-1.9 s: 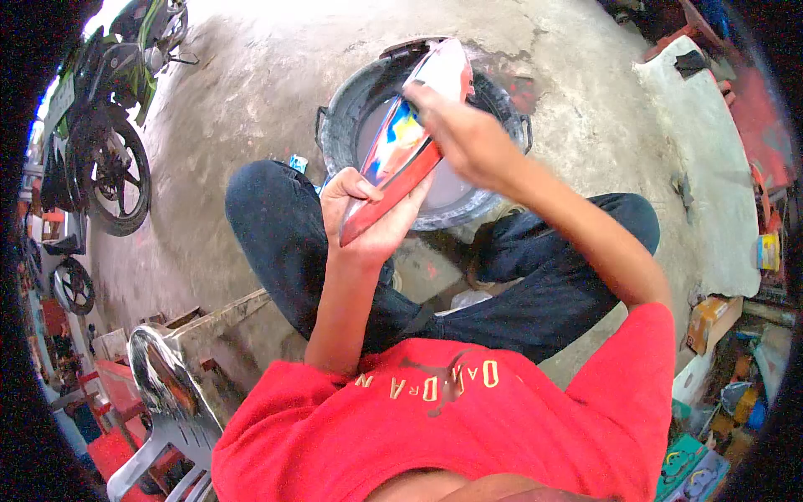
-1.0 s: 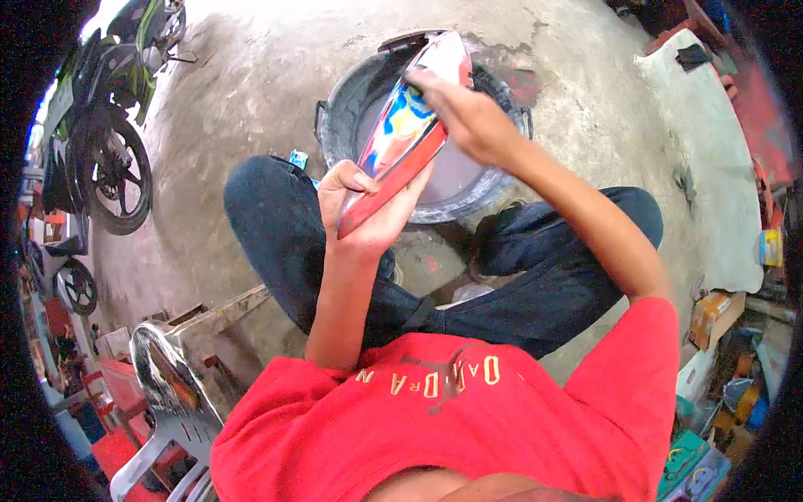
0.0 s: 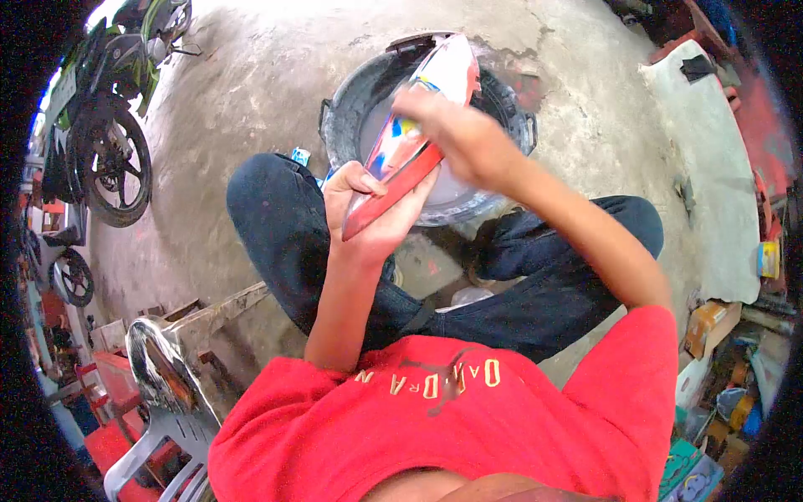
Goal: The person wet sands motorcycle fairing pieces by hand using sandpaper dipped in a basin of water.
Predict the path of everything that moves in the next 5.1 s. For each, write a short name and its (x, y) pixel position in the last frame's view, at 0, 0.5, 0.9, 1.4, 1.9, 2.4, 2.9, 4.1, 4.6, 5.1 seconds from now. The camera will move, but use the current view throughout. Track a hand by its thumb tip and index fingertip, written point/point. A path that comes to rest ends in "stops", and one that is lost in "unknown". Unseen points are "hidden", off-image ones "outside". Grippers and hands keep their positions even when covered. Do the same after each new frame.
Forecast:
dark sandpaper sheet: (418, 94) (414, 98) (418, 90) (423, 82) (481, 75) hidden hidden (377, 146) (417, 85) (373, 160)
left hand: (363, 183)/(417, 124) (365, 186)/(417, 120) (347, 189)/(417, 112) (371, 185)/(420, 125) (368, 186)/(424, 127) (378, 190)/(428, 130) (379, 189)/(428, 131) (363, 188)/(413, 116) (378, 184)/(422, 122) (365, 193)/(390, 131)
right hand: (428, 134)/(406, 105) (431, 127)/(413, 95) (422, 162)/(394, 131) (440, 99)/(425, 78) (487, 78)/(484, 80) (442, 172)/(448, 170) (426, 173)/(432, 172) (409, 169)/(381, 140) (435, 101)/(414, 71) (404, 174)/(370, 152)

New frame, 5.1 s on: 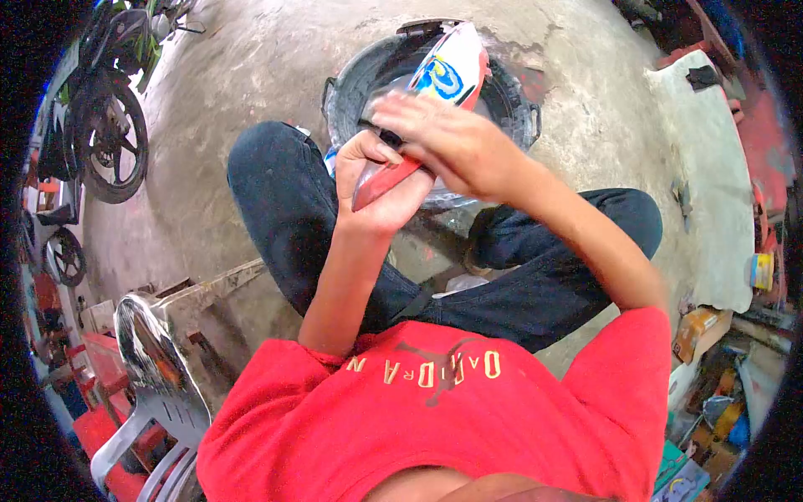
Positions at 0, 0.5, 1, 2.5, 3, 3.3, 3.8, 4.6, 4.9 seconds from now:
dark sandpaper sheet: (383, 129) (432, 63) (390, 124) (396, 125) (441, 66) (410, 84) (417, 90) (392, 132) (396, 118)
left hand: (372, 163)/(402, 102) (388, 152)/(429, 97) (379, 161)/(412, 100) (373, 158)/(421, 97) (385, 154)/(430, 97) (375, 154)/(428, 99) (374, 160)/(432, 99) (369, 159)/(415, 102) (359, 171)/(406, 105)
right hand: (413, 146)/(381, 120) (445, 98)/(425, 67) (426, 132)/(401, 105) (426, 140)/(398, 110) (456, 86)/(437, 60) (430, 112)/(407, 85) (443, 114)/(422, 84) (437, 132)/(409, 118) (430, 146)/(399, 122)

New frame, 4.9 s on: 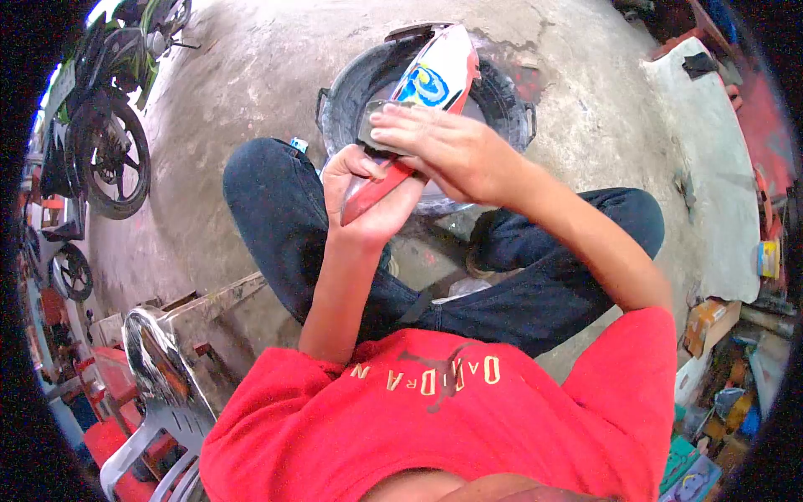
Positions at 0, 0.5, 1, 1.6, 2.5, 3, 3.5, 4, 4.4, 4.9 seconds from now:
dark sandpaper sheet: (379, 129) (429, 73) (385, 122) (387, 100) (433, 64) (380, 115) (436, 68) (478, 47) (453, 59) (391, 122)
left hand: (347, 183)/(389, 115) (371, 165)/(421, 110) (347, 180)/(392, 114) (361, 169)/(410, 108) (372, 166)/(423, 112) (356, 179)/(400, 110) (370, 167)/(428, 112) (370, 167)/(426, 113) (369, 167)/(425, 112) (360, 166)/(413, 108)
right hand: (415, 155)/(382, 133) (440, 105)/(423, 79) (426, 159)/(394, 132) (436, 135)/(399, 111) (452, 98)/(435, 72) (433, 130)/(391, 108) (467, 89)/(449, 72) (474, 59)/(481, 40) (463, 65)/(463, 56) (426, 135)/(396, 105)

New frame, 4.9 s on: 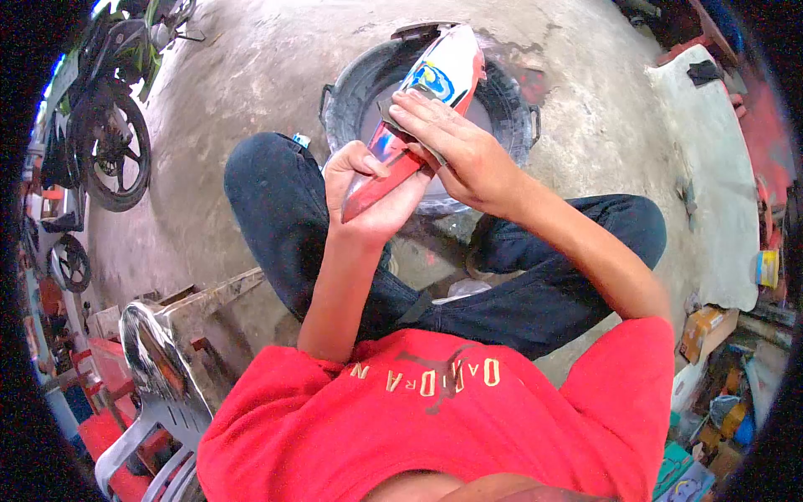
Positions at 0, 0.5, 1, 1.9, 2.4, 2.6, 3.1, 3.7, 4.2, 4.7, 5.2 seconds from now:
red and white fairing panel: (413, 122) (419, 124) (408, 99) (383, 68) (388, 97) (391, 108) (386, 112) (387, 118) (378, 97) (382, 104) (389, 99)
dark sandpaper sheet: (397, 120) (434, 78) (384, 117) (397, 46) (480, 119) (450, 157) (478, 91) (402, 58) (322, 108) (403, 54) (347, 110)
left hand: (364, 165)/(420, 108) (375, 166)/(430, 113) (343, 145)/(398, 93) (323, 114)/(387, 73) (328, 139)/(394, 85) (335, 151)/(401, 98) (338, 151)/(404, 102) (332, 113)/(385, 91) (286, 106)/(345, 68) (340, 135)/(397, 82) (343, 147)/(391, 91)
right hand: (431, 135)/(403, 104) (451, 106)/(426, 73) (432, 128)/(385, 99) (420, 79)/(391, 43) (484, 129)/(485, 120) (441, 169)/(442, 168) (469, 95)/(479, 106) (417, 91)/(409, 59) (378, 132)/(337, 99) (425, 89)/(400, 54) (398, 121)/(351, 97)

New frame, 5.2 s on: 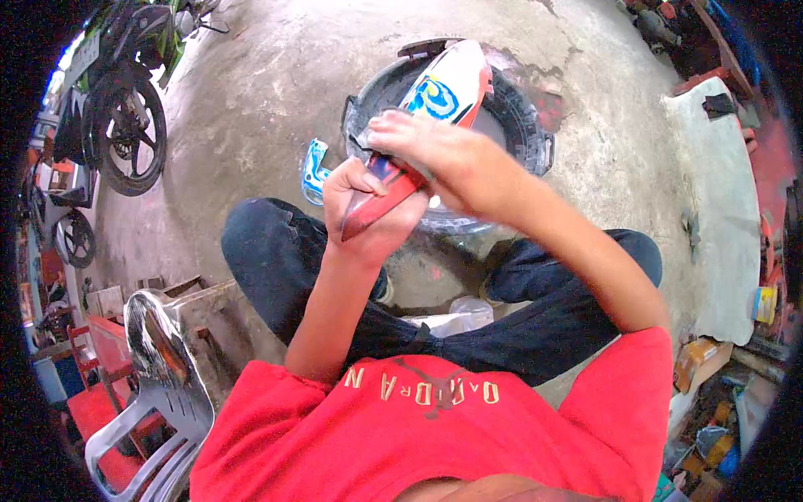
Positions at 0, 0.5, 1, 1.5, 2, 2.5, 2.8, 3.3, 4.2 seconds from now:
red and white fairing panel: (417, 134) (409, 138) (416, 140) (415, 143) (415, 144) (420, 147) (421, 147) (424, 140) (407, 153)
dark sandpaper sheet: (376, 142) (444, 70) (384, 146) (461, 98) (430, 164) (461, 109) (448, 93) (383, 175) (406, 126)
left hand: (371, 180)/(418, 123) (364, 185)/(423, 123) (368, 183)/(401, 128) (360, 183)/(422, 125) (364, 179)/(422, 119) (367, 186)/(430, 127) (374, 186)/(434, 126) (340, 139)/(408, 116) (344, 136)/(410, 113)
right hand: (424, 156)/(381, 130) (452, 107)/(439, 80) (425, 186)/(395, 155) (460, 142)/(451, 104) (469, 191)/(434, 160) (475, 144)/(455, 108) (470, 130)/(444, 97) (434, 207)/(384, 177) (439, 152)/(406, 116)

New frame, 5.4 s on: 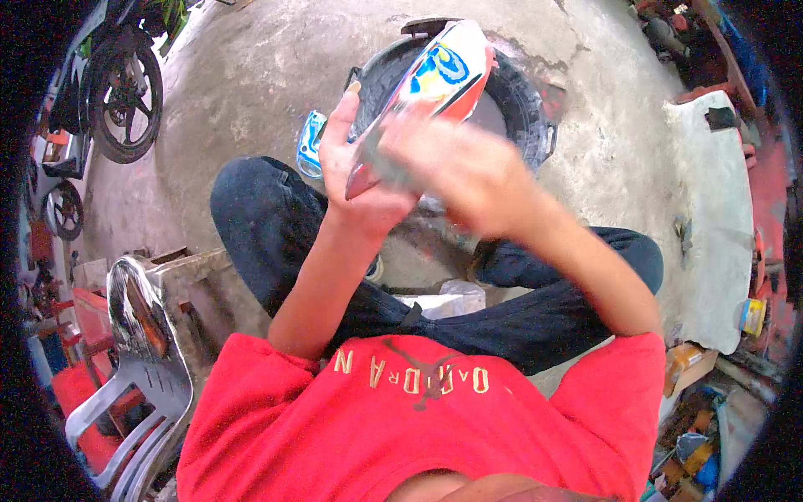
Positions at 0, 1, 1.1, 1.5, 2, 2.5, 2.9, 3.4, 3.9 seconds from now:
dark sandpaper sheet: (381, 157) (386, 132) (439, 69) (441, 63) (426, 93) (509, 35) (467, 66) (417, 106) (449, 78)
left hand: (353, 96)/(430, 90) (352, 102)/(416, 80) (363, 112)/(426, 86) (392, 131)/(437, 86) (386, 141)/(437, 84) (384, 140)/(445, 90) (386, 139)/(443, 89) (386, 145)/(426, 94) (389, 145)/(442, 92)
right hand: (437, 176)/(397, 138) (442, 157)/(403, 119) (469, 101)/(440, 64) (474, 99)/(443, 66) (471, 110)/(440, 81) (505, 44)/(504, 34) (463, 75)/(464, 58) (443, 117)/(418, 88) (477, 101)/(449, 72)

